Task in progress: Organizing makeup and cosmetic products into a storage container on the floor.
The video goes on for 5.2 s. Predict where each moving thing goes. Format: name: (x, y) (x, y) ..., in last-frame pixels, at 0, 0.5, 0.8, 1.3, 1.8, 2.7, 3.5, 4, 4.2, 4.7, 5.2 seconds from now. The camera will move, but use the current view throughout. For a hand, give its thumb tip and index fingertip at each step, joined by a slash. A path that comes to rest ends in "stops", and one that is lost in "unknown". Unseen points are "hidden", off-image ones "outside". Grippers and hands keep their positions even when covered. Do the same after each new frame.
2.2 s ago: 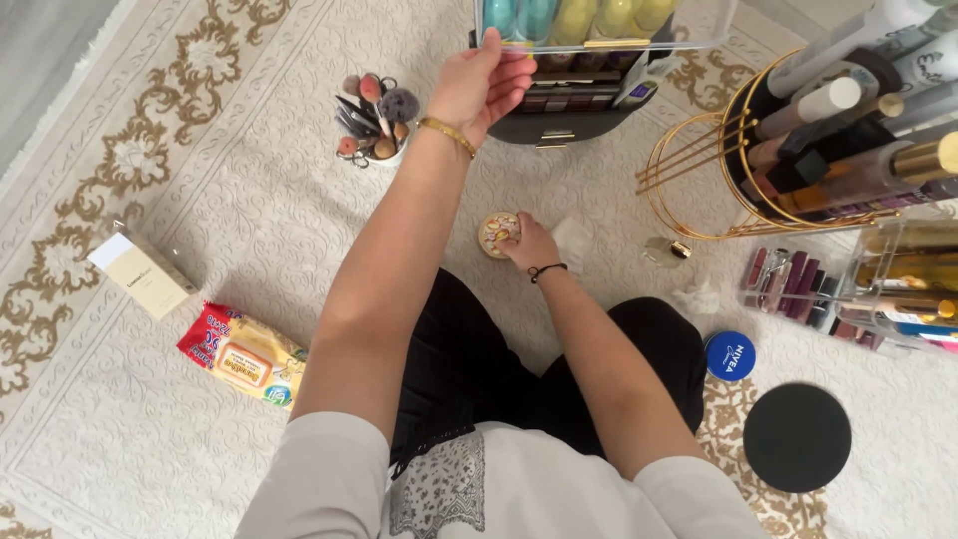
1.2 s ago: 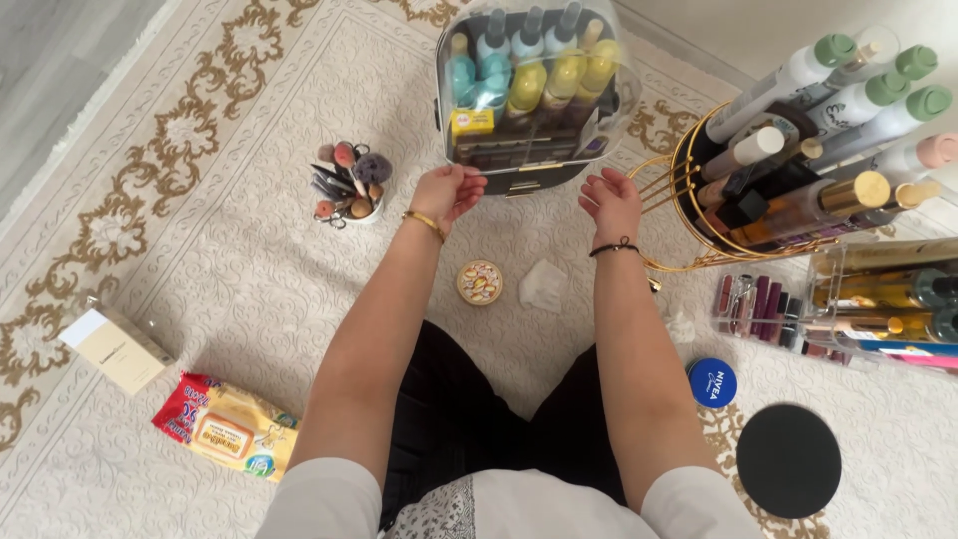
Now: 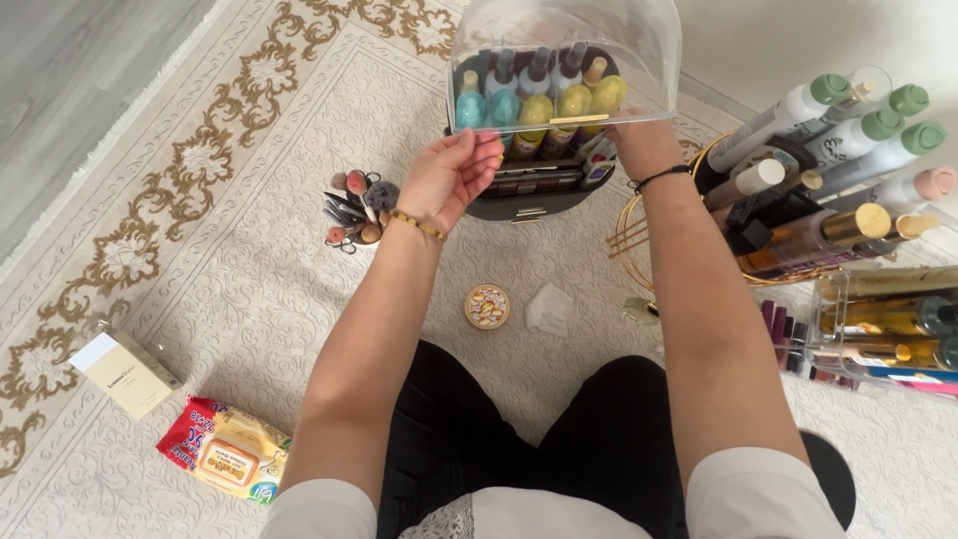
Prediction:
left hand: (468, 129)/(491, 136) (470, 127)/(493, 135) (471, 128)/(494, 135) (471, 128)/(493, 135) (471, 127)/(494, 134) (469, 122)/(487, 129) (447, 120)/(469, 128) (454, 126)/(476, 130) (457, 127)/(479, 131) (465, 125)/(488, 124) (464, 125)/(487, 125)
right hand: (612, 133)/(609, 128) (607, 130)/(608, 126) (618, 134)/(610, 131) (627, 145)/(601, 128) (600, 146)/(596, 146) (593, 163)/(603, 137) (727, 357)/(736, 340) (838, 250)/(901, 219) (815, 238)/(864, 210) (821, 228)/(869, 205) (817, 193)/(785, 177)

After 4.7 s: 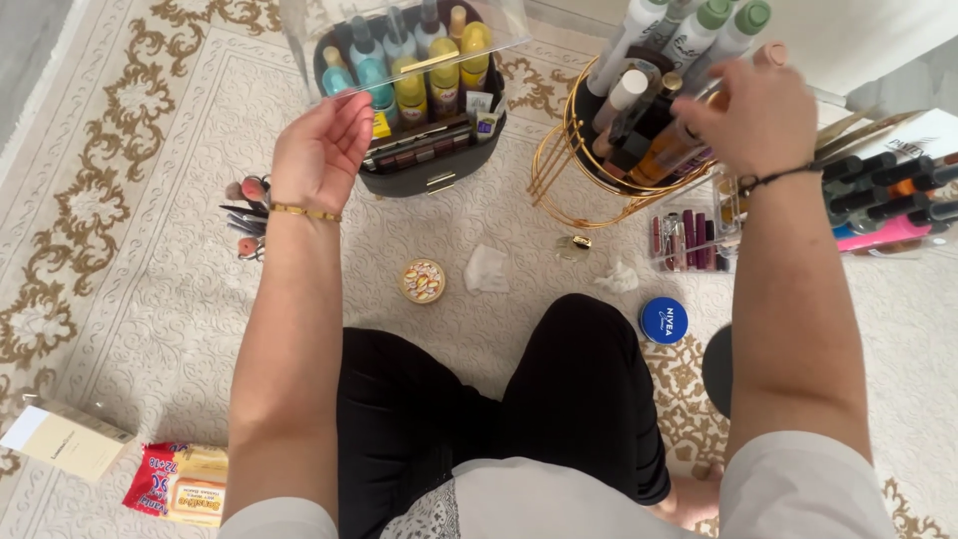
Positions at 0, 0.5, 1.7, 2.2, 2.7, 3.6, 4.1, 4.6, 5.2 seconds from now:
black cosmetic case with clear lid: (412, 90) (397, 93) (388, 98) (385, 87) (376, 75) (394, 82) (412, 84) (404, 105) (398, 104)
slim clear bottle with gold cap: (662, 96) hidden (526, 74) (468, 87) (465, 93) (459, 103) stops
left hand: (325, 101)/(349, 96) (323, 101)/(348, 97) (305, 78)/(335, 78) (319, 95)/(345, 91) (325, 92)/(352, 88) (334, 113)/(358, 108) (362, 168)/(381, 166) (367, 193)/(377, 196) (340, 176)/(339, 168)
right hand: (677, 112)/(710, 80) (672, 84)/(644, 79) (576, 60)/(565, 40) (489, 74)/(479, 63) (477, 90)/(469, 93) (506, 108)/(502, 107) (509, 117)/(514, 97) (506, 127)/(502, 111) (501, 132)/(500, 113)

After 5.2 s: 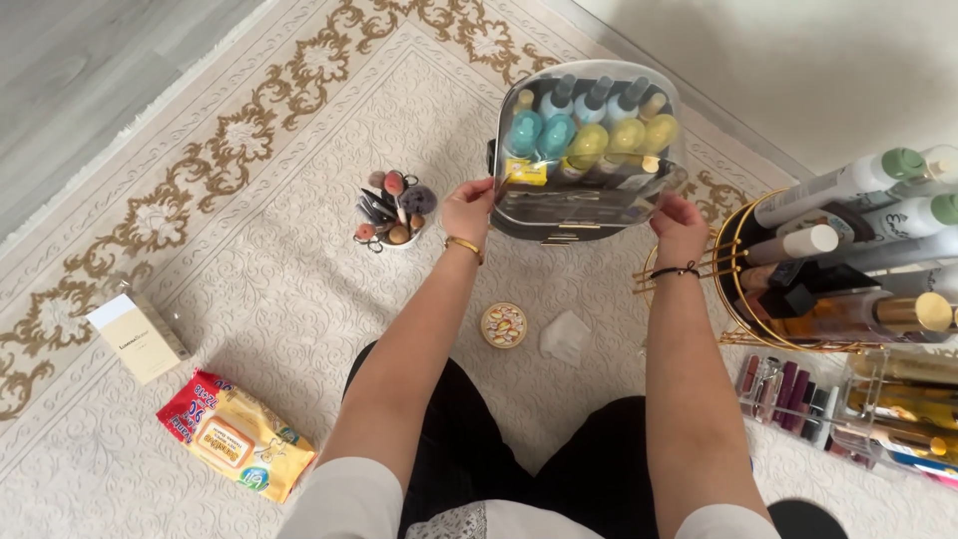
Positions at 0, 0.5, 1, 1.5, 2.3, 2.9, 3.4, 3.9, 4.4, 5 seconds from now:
black cosmetic case with clear lid: (584, 153) (584, 154) (590, 177) stops
round jar with patterned lid: (503, 325) (503, 325) (503, 325) (503, 325) (503, 325) (532, 326) (442, 254) (435, 264) (434, 274) (434, 274)
amber mist bottle with gold cap: (861, 317) (861, 317) (861, 317) (861, 317) (861, 317) (861, 317) (861, 317) (861, 330) (732, 509) (478, 355)
left hand: (491, 188)/(493, 180) (489, 200)/(493, 183) (483, 232)/(475, 203) (469, 318)/(470, 303) (506, 346)/(480, 317) (535, 337)/(499, 301) (451, 254)/(420, 256) (445, 262)/(405, 265) (503, 366)/(501, 335) (505, 378)/(482, 337)
right hand: (656, 211)/(664, 194) (652, 215)/(659, 200) (629, 241)/(655, 211) (608, 359)/(609, 341) (577, 416)/(578, 404) (573, 406)/(571, 392) (868, 360)/(921, 351) (840, 326)/(935, 303) (696, 503)/(751, 457) (537, 459)/(568, 403)

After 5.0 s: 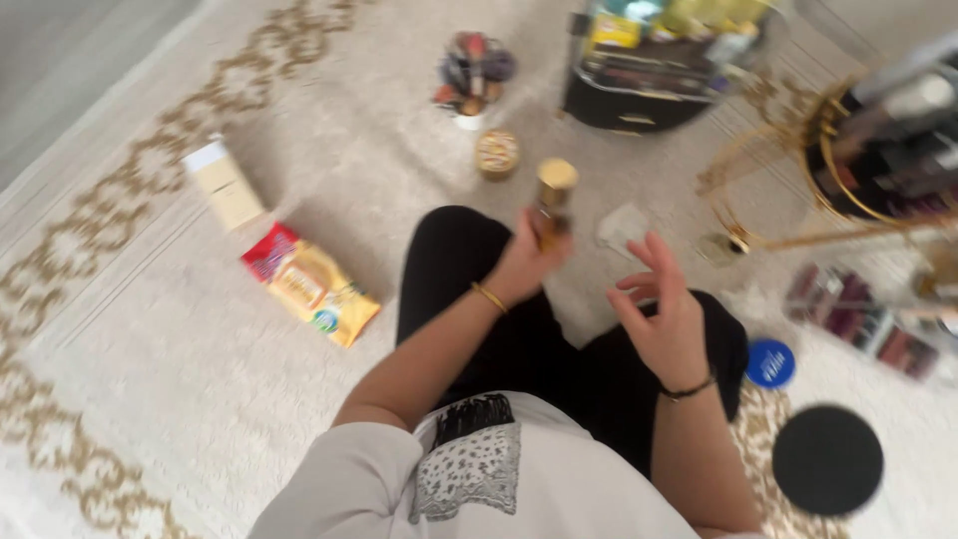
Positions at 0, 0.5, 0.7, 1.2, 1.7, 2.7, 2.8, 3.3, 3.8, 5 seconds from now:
amber mist bottle with gold cap: (552, 205) (531, 134) (529, 142) (545, 136) stops
small glass perfume bottle: (723, 247) (723, 247) (723, 247) (710, 247) (831, 318) hidden hidden hidden (826, 363) (826, 363)
purple mist bottle with gold cap: outside outside outside outside outside outside outside outside (643, 221) (586, 143)
black rectangular cosmetic bottle: (909, 163) (909, 163) (909, 163) (909, 163) (909, 163) (909, 163) (909, 163) (909, 163) (909, 163) (685, 144)
left hand: (570, 244)/(547, 207) (537, 161)/(507, 127) (533, 167)/(494, 134) (552, 235)/(536, 219) (557, 268)/(550, 252) (566, 273)/(562, 264) (569, 272)/(566, 265) (609, 273)/(607, 260) (657, 251)/(644, 201) (591, 165)/(572, 124)
right hand: (611, 297)/(652, 235) (714, 324)/(746, 303) (747, 329)/(774, 316) (695, 264)/(719, 244) (781, 321)/(800, 313) (936, 274)/outside (955, 217)/outside outside (741, 229)/(779, 199) (681, 151)/(684, 141)

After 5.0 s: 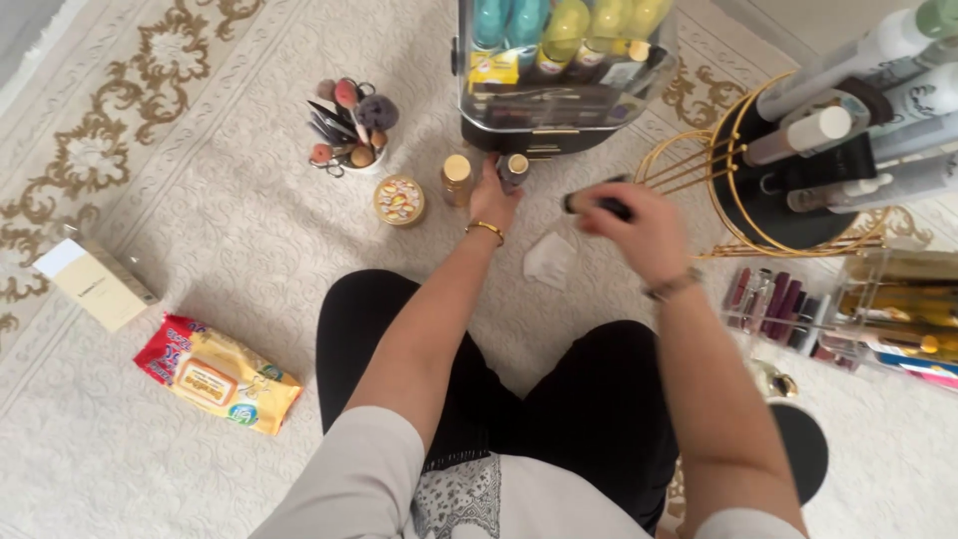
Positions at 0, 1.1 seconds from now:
purple mist bottle with gold cap: (512, 172) (552, 198)
left hand: (521, 193)/(494, 153) (753, 214)/(770, 160)
right hand: (591, 210)/(594, 197) (841, 226)/(904, 209)

